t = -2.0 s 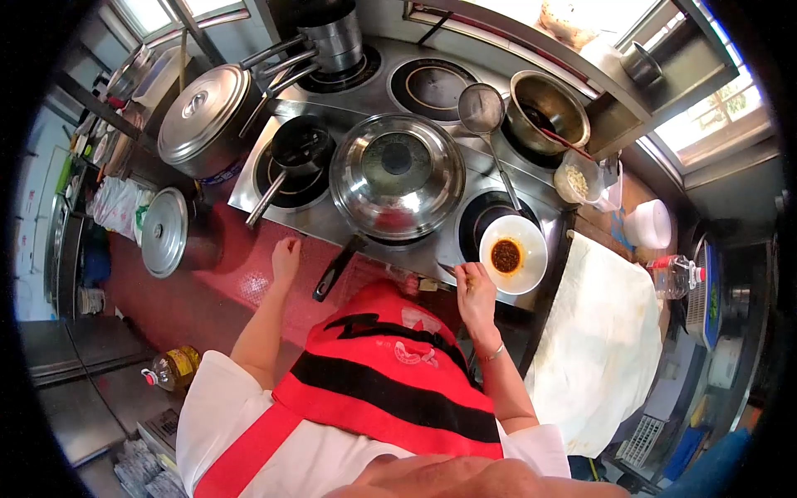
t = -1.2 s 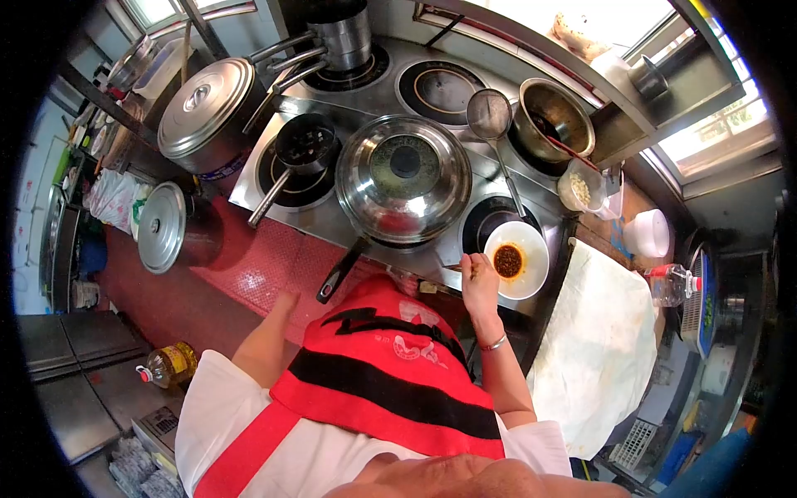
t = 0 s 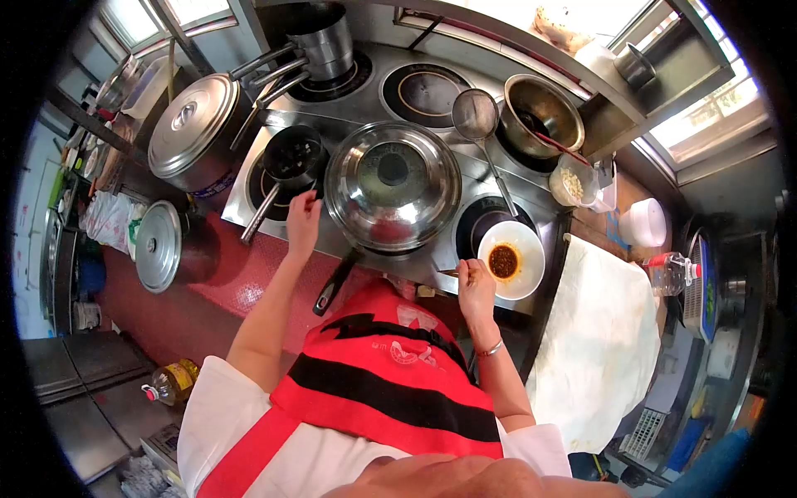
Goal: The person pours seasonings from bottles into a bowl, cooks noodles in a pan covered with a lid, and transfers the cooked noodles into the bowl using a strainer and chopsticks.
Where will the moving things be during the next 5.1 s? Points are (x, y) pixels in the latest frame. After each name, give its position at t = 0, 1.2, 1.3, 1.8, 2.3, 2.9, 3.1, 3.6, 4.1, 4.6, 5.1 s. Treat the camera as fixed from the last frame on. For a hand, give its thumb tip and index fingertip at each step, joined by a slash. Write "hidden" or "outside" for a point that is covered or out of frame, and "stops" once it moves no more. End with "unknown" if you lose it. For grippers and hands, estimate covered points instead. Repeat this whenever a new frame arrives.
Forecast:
domed steel pan lid with black knob: (392, 184) (370, 169) (336, 164) (227, 285) (238, 336) (255, 361) (257, 362) (262, 368) (260, 377) (261, 373) (245, 370)
pair of wooden chopsticks: (451, 273) (459, 275) (458, 275) (480, 242) (450, 213) (407, 176) (382, 208) (398, 175) (402, 204) (415, 182) (394, 219)
left hand: (318, 204)/(313, 195) (362, 166)/(350, 137) (319, 166)/(301, 140) (213, 279)/(192, 269) (222, 335)/(203, 331) (243, 359)/(225, 358) (246, 360)/(227, 359) (251, 368)/(233, 365) (251, 376)/(234, 376) (252, 374)/(236, 375) (238, 371)/(223, 374)
right hand: (463, 264)/(466, 272) (472, 269)/(473, 274) (472, 267)/(473, 272) (496, 229)/(486, 238) (468, 206)/(460, 210) (432, 178)/(423, 179) (402, 199)/(399, 200) (413, 180)/(413, 178) (412, 201)/(412, 200) (426, 187)/(426, 183) (409, 221)/(410, 217)

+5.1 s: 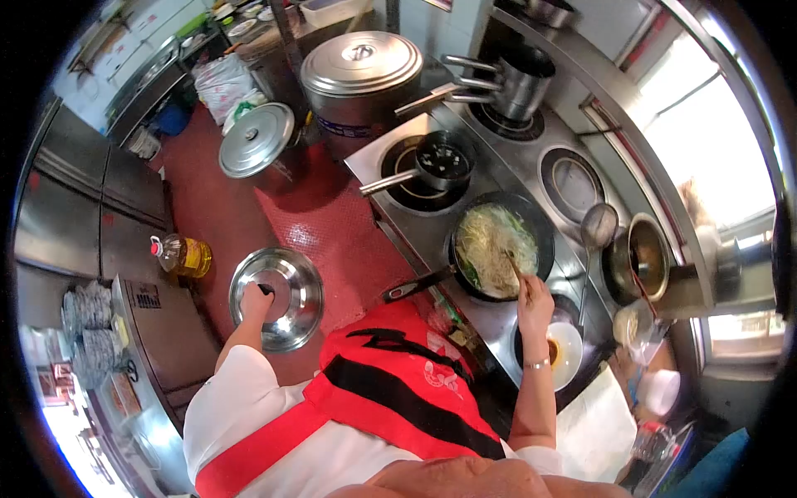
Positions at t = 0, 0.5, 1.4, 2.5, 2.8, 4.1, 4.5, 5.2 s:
domed steel pan lid with black knob: (276, 299) (282, 246) (238, 214) (124, 243) (122, 211) (254, 34) (264, 36) (256, 33)
pair of wooden chopsticks: (517, 271) (523, 270) (472, 236) (241, 195) (250, 170) hidden hidden (217, 192)
left hand: (272, 296)/(255, 288) (251, 243)/(244, 243) (199, 220)/(209, 223) (111, 243)/(101, 238) (110, 205)/(102, 202) (252, 21)/(248, 18) (262, 21)/(261, 18) (204, 142)/(212, 134)
right hand: (527, 281)/(528, 279) (541, 288)/(539, 285) (500, 266)/(495, 258) (238, 197)/(246, 195) (248, 177)/(255, 174) (229, 192)/(236, 195) (208, 181)/(213, 185) (214, 193)/(216, 197)

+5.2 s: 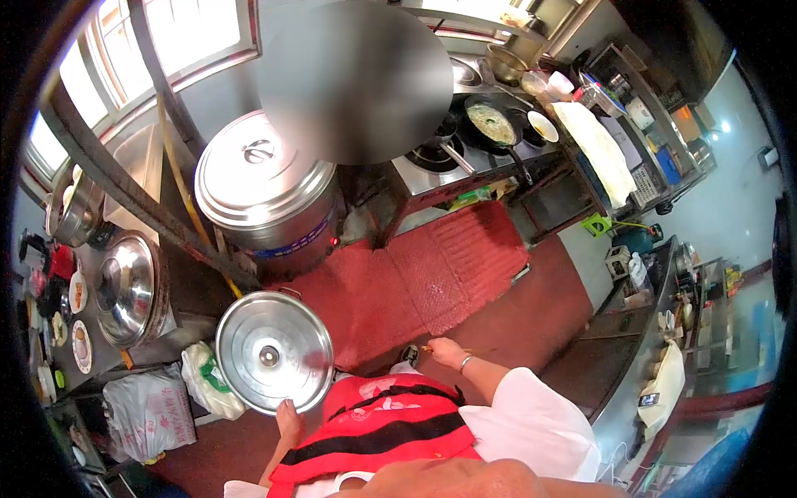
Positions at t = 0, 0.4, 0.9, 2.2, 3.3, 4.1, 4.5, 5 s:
pair of wooden chopsticks: (426, 349) (498, 337) (533, 353) (575, 154) (552, 165) (546, 109) (520, 103) (568, 112)
long-handled mesh strainer: (464, 72) (464, 72) (464, 72) (464, 72) (464, 72) (464, 72) (468, 76) (490, 71)
left hand: (301, 414)/(290, 398) (348, 407)/(338, 411) (397, 332)/(390, 330) (529, 179)/(523, 181) (528, 171)/(524, 174) (520, 173)/(511, 176) (538, 148)/(532, 146) (557, 108)/(551, 110)
right hand: (430, 352)/(432, 350) (499, 337)/(501, 336) (534, 348)/(533, 354) (575, 152)/(572, 153) (547, 144)/(546, 145) (545, 113)/(546, 114) (522, 107)/(525, 107) (555, 100)/(556, 104)

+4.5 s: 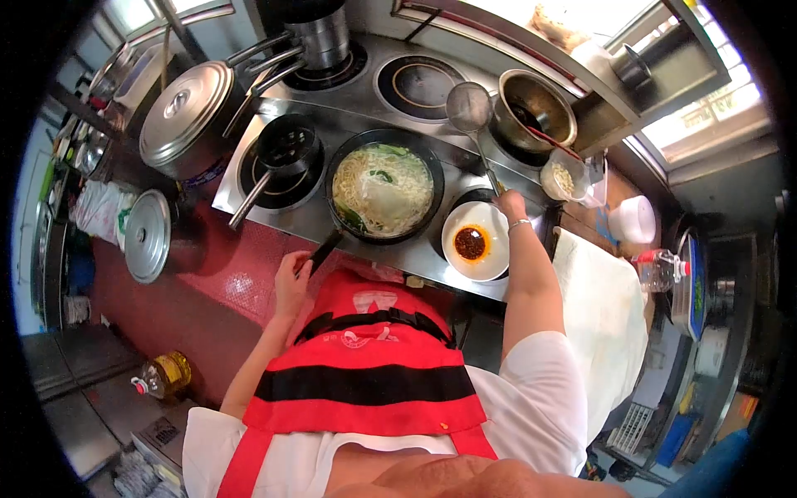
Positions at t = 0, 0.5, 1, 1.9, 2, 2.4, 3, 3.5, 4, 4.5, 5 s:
pair of wooden chopsticks: (497, 189) (495, 258) (471, 226) (412, 185) (421, 173) (401, 184) (398, 229) (422, 198) (419, 201) (435, 197) (411, 229)
long-handled mesh strainer: (468, 107) (437, 100) (321, 91) (315, 152) (323, 149) (365, 140) (368, 155) (359, 170) (367, 180) stops
left hand: (309, 263)/(306, 253) (433, 228)/(437, 225) (349, 205)/(354, 207) (281, 247)/(287, 249) (283, 240)/(286, 242) (306, 210)/(300, 192) (312, 201)/(314, 178) (313, 216)/(310, 215) (327, 222)/(322, 232) (323, 221)/(321, 227) (321, 218)/(320, 225)
right hand: (491, 197)/(502, 201) (481, 212)/(478, 222) (483, 204)/(470, 219) (427, 187)/(428, 185) (434, 176)/(435, 175) (401, 184)/(404, 180) (400, 235)/(401, 229) (434, 207)/(433, 203) (436, 198)/(430, 200) (450, 198)/(443, 200) (434, 212)/(427, 219)

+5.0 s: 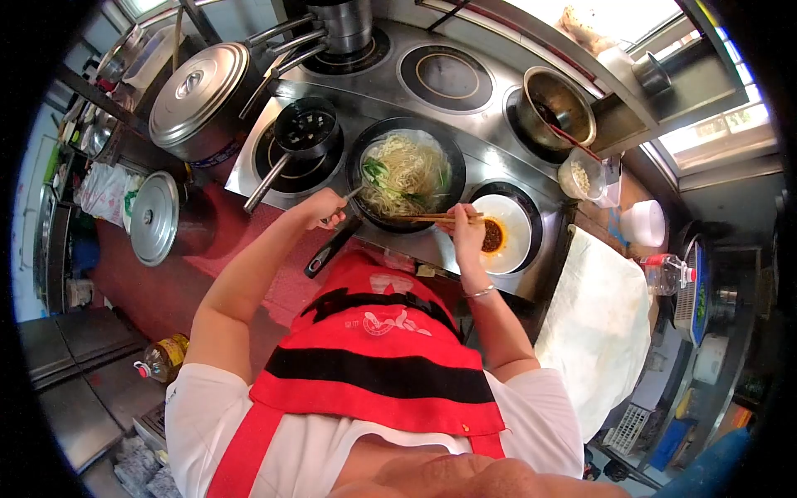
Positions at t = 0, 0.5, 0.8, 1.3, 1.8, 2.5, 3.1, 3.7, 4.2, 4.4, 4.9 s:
pair of wooden chopsticks: (436, 219) (439, 179) (461, 163) (416, 174) (454, 196) (417, 179) (482, 160) (498, 154) (495, 155) (505, 154) (584, 188)
long-handled mesh strainer: (394, 169) (394, 166) (393, 167) (391, 169) (394, 170) (398, 165) (421, 124) (426, 114) (423, 118) (426, 112) (497, 110)
noodles with leafy greens: (398, 173) (399, 168) (397, 168) (394, 169) (397, 173) (402, 164) (430, 124) (433, 118) (431, 122) (435, 117) (506, 119)
left hand: (344, 204)/(342, 211) (349, 211)/(346, 218) (354, 217)/(355, 224) (351, 219)/(353, 223) (354, 222)/(354, 226) (356, 216)/(356, 218) (329, 204)/(347, 192) (312, 196)/(334, 187) (308, 200)/(329, 192) (305, 195)/(329, 185) (319, 187)/(353, 177)
right hand: (459, 204)/(452, 211) (453, 175)/(448, 177) (469, 158)/(464, 160) (433, 168)/(433, 168) (477, 193)/(470, 194) (424, 187)/(426, 185) (497, 168)/(492, 164) (513, 155)/(506, 152) (506, 157)/(502, 153) (518, 154)/(512, 149) (609, 203)/(598, 190)

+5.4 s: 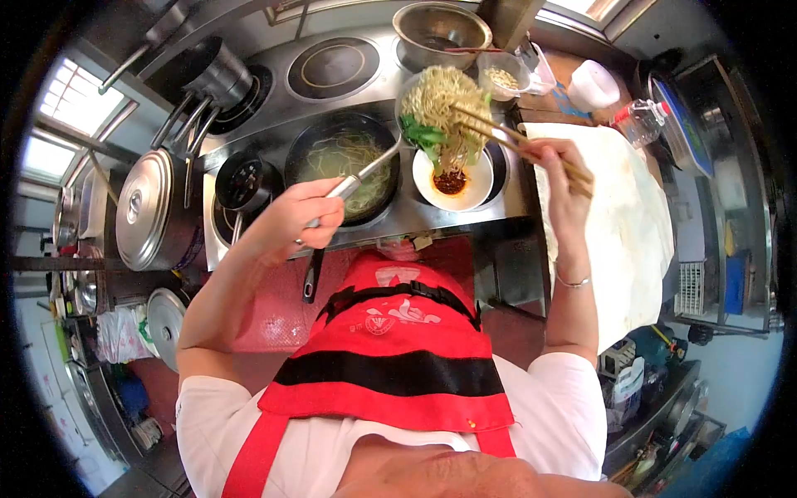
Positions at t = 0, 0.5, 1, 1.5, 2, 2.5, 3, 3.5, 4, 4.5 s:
pair of wooden chopsticks: (521, 144) (501, 189) (500, 191) (500, 191) (457, 206) (454, 191) (479, 172) (465, 176) (451, 177) (454, 179)
long-handled mesh strainer: (438, 110) (458, 166) (468, 141) (471, 141) (395, 125) (305, 154) (321, 155) (354, 163) (311, 175) (333, 192)
noodles with leafy greens: (445, 115) (458, 171) (464, 171) (463, 171) (456, 170) (450, 170) (447, 171) stops
left hand: (340, 198)/(360, 188) (402, 199)/(402, 198) (396, 188)/(407, 161) (382, 195)/(401, 162) (328, 203)/(332, 184) (279, 220)/(271, 205) (304, 221)/(300, 211) (326, 229)/(328, 226) (279, 237)/(275, 226) (316, 240)/(317, 245)
right hand: (546, 149)/(535, 148) (512, 186)/(507, 187) (511, 192)/(511, 193) (509, 194)/(510, 192) (469, 214)/(470, 210) (465, 190)/(468, 190) (496, 172)/(497, 171) (477, 179)/(478, 174) (473, 173)/(472, 172) (462, 180)/(467, 180)

